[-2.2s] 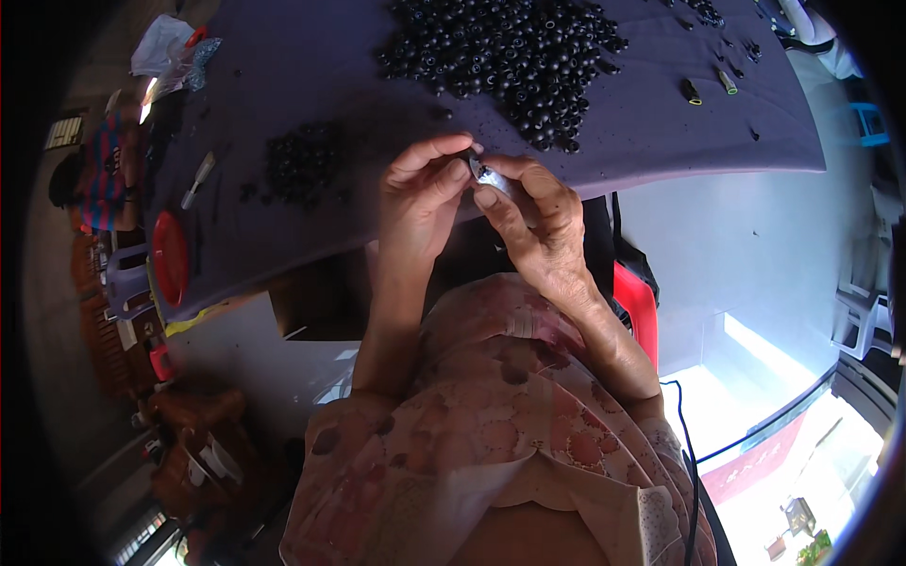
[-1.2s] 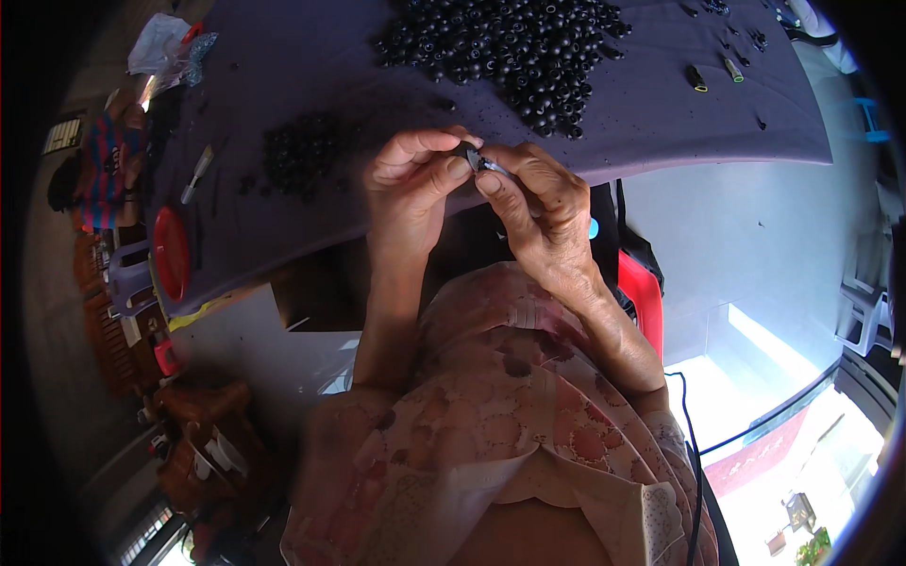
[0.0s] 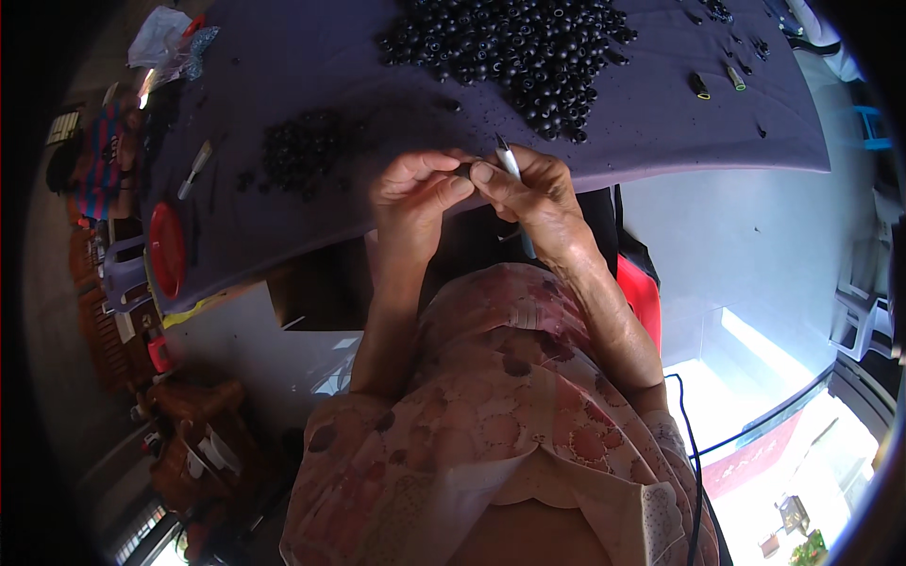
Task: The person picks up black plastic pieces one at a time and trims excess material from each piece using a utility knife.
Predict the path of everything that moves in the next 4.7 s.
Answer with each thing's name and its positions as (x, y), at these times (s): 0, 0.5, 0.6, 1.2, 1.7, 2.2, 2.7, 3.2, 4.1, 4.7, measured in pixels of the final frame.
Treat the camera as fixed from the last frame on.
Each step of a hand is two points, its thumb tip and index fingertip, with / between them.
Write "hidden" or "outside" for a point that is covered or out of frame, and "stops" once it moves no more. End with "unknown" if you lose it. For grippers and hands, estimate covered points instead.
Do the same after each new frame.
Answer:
utility knife with white and blue handle: (510, 166) (526, 163) (527, 168) (505, 151) (504, 168) (500, 167) (502, 168) (500, 163) (487, 144) (501, 164)
black plastic piece: (450, 105) (450, 105) (450, 105) (482, 129) (483, 145) (479, 142) (480, 146) (477, 145) (460, 148) hidden
left hand: (465, 185)/(451, 163) (378, 133)/(375, 118) (413, 119)/(412, 102) (470, 138)/(470, 114) (474, 159)/(465, 131) (474, 156)/(466, 127) (469, 160)/(453, 139) (468, 158)/(458, 142) (458, 160)/(449, 150) (440, 90)/(439, 72)
right hand: (476, 168)/(475, 180) (499, 167)/(494, 170) (501, 171)/(496, 173) (498, 164)/(502, 145) (496, 180)/(497, 160) (494, 178)/(488, 157) (496, 181)/(490, 162) (495, 175)/(483, 156) (472, 147)/(474, 166) (488, 172)/(488, 169)

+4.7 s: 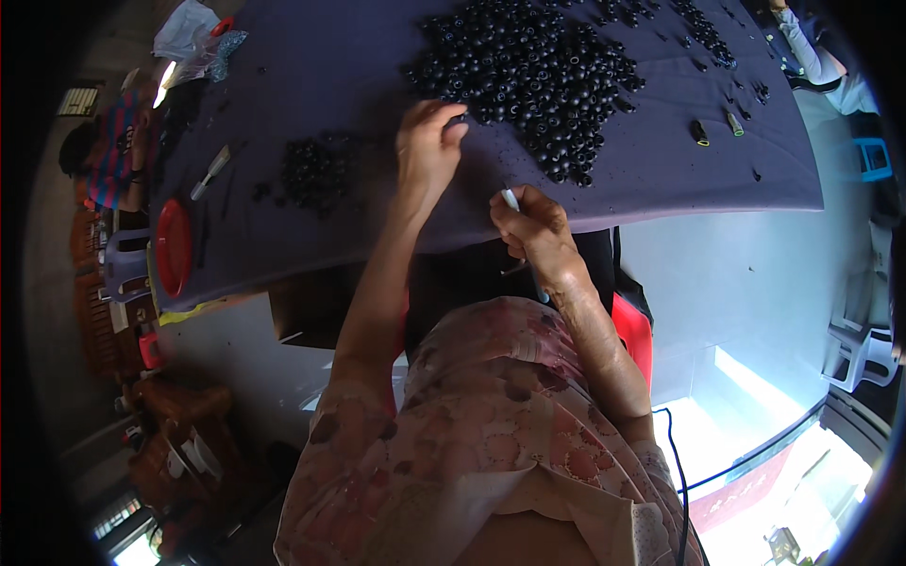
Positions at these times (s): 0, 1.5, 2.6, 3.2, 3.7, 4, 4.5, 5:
utility knife with white and blue handle: (511, 201) (515, 205) (510, 209) (501, 223) (530, 223) (530, 228) (528, 199) (520, 216)
black plastic piece: (457, 119) (493, 183) (483, 180) (481, 188) hidden hidden hidden hidden
black plastic piece: hidden hidden hidden hidden hidden (480, 121) (484, 158) (493, 187)
left hand: (458, 125)/(459, 108) (483, 192)/(480, 173) (471, 190)/(464, 169) (471, 194)/(470, 175) (380, 152)/(383, 139) (484, 123)/(488, 109) (479, 160)/(488, 144) (483, 197)/(474, 181)
right hand: (499, 208)/(499, 205) (508, 215)/(508, 200) (499, 219)/(498, 198) (502, 214)/(495, 195) (517, 213)/(522, 206) (517, 219)/(522, 211) (517, 206)/(524, 193) (508, 226)/(511, 201)

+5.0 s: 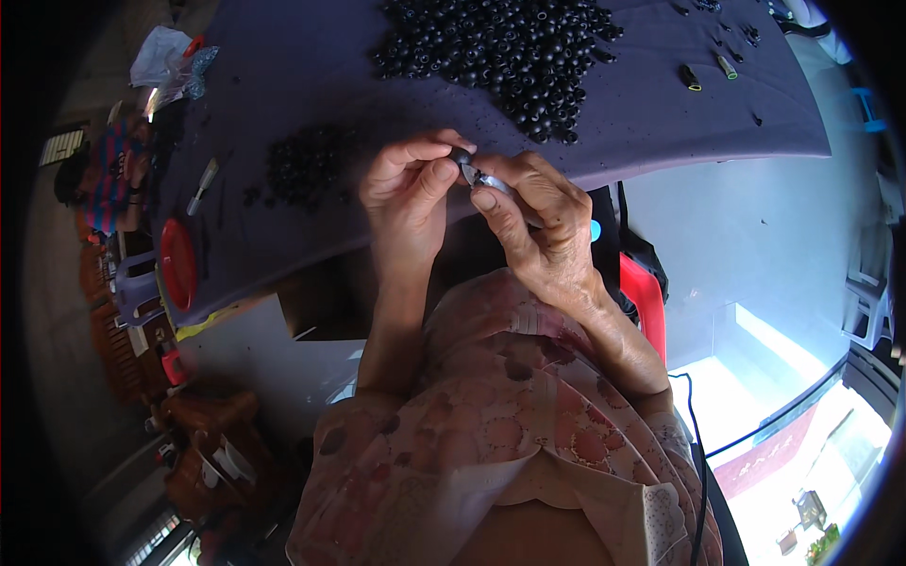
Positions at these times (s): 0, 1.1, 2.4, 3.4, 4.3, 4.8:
utility knife with white and blue handle: (493, 183) (484, 170) (481, 170) (451, 189) (489, 182) (480, 190)
left hand: (450, 168)/(437, 152) (450, 171)/(438, 157) (446, 171)/(437, 157) (418, 162)/(425, 155) (427, 176)/(417, 151) (432, 186)/(422, 160)
right hand: (481, 195)/(482, 168) (479, 184)/(479, 166) (474, 181)/(473, 165) (454, 180)/(439, 165) (489, 190)/(490, 160) (472, 203)/(472, 183)

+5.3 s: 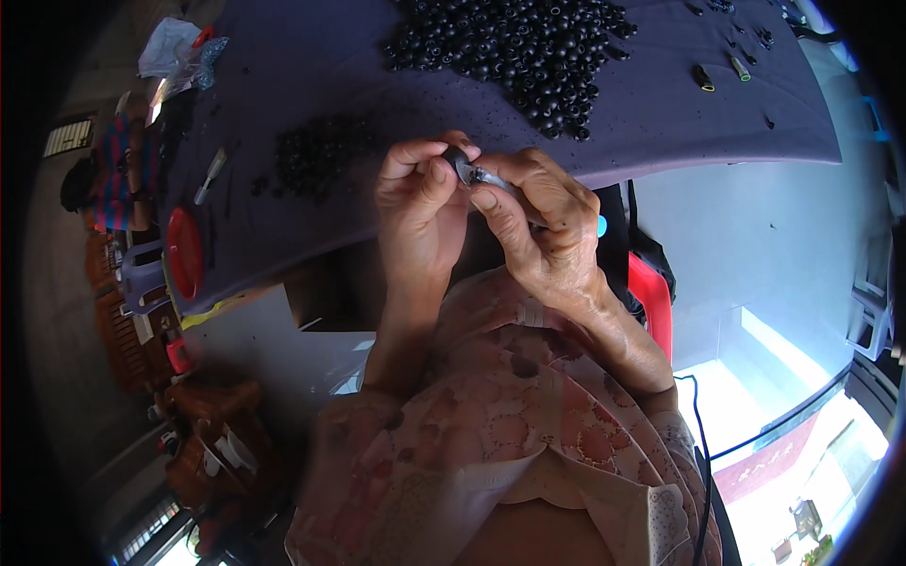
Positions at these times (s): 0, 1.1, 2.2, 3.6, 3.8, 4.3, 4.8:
utility knife with white and blue handle: (491, 178) (488, 176) (472, 158) (535, 191) (538, 193) (539, 194) (547, 168)
black plastic piece: hidden hidden hidden (480, 81) (482, 76) (470, 90) (473, 129)
right hand: (479, 191)/(480, 172) (475, 185)/(474, 168) (472, 168)/(465, 153) (512, 181)/(516, 173) (513, 186)/(520, 178) (512, 187)/(520, 180) (509, 170)/(511, 168)

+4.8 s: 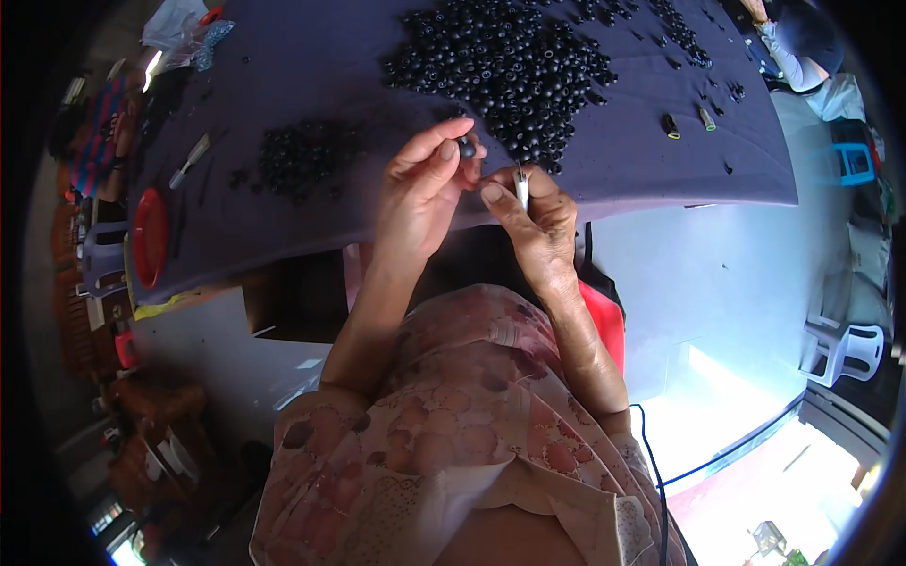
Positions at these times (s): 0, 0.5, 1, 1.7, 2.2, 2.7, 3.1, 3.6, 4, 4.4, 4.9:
utility knife with white and blue handle: (522, 191) (507, 195) (495, 210) (487, 211) (480, 207) (475, 201) (475, 192) (475, 182) (456, 209) (494, 210) (510, 209)
black plastic piece: (464, 147) (464, 167) (466, 179) (457, 183) (454, 183) (453, 178) (452, 174) (449, 173) (441, 170) hidden hidden
left hand: (450, 149)/(463, 120) (450, 176)/(452, 154) (449, 192)/(450, 168) (445, 200)/(441, 177) (442, 198)/(437, 179) (442, 193)/(435, 176) (442, 188)/(435, 172) (434, 184)/(428, 164) (426, 176)/(424, 160) (378, 155)/(381, 143) (465, 143)/(466, 133)
right hand: (489, 189)/(490, 188) (498, 202)/(498, 174) (475, 222)/(484, 194) (469, 220)/(471, 198) (464, 218)/(463, 198) (463, 209)/(459, 190) (460, 202)/(459, 184) (465, 194)/(464, 180) (448, 200)/(442, 182) (475, 207)/(482, 200) (487, 205)/(494, 200)

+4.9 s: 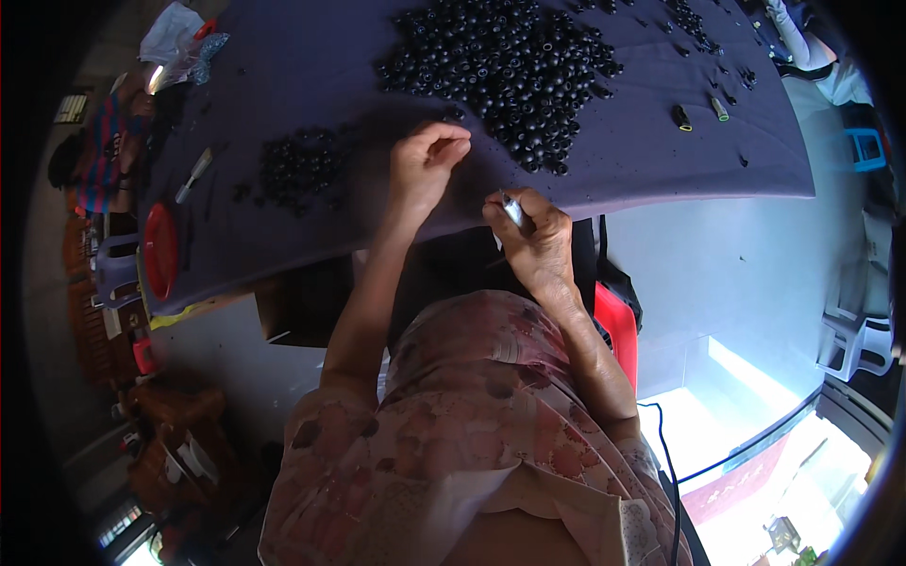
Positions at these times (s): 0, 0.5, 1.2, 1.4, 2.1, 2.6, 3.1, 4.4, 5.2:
utility knife with white and blue handle: (514, 212) (532, 191) (502, 222) (500, 220) (497, 209) (507, 197) (496, 191) (486, 204) (489, 194)
black plastic piece: (444, 144) (485, 187) (469, 195) (468, 194) (469, 187) (468, 186) hidden hidden hidden
black plastic piece: hidden (438, 117) (438, 117) (438, 117) (438, 117) (438, 117) (438, 117) (458, 181) (463, 182)
left hand: (465, 144)/(465, 134) (477, 196)/(476, 169) (464, 213)/(452, 185) (462, 214)/(450, 186) (463, 204)/(453, 184) (455, 199)/(451, 176) (388, 175)/(389, 165) (447, 192)/(446, 164) (455, 194)/(451, 171)
right hand: (490, 209)/(497, 204) (501, 194)/(500, 182) (487, 232)/(493, 205) (483, 233)/(490, 207) (482, 220)/(485, 201) (494, 199)/(486, 192) (469, 195)/(467, 199) (475, 217)/(478, 195) (480, 204)/(478, 187)

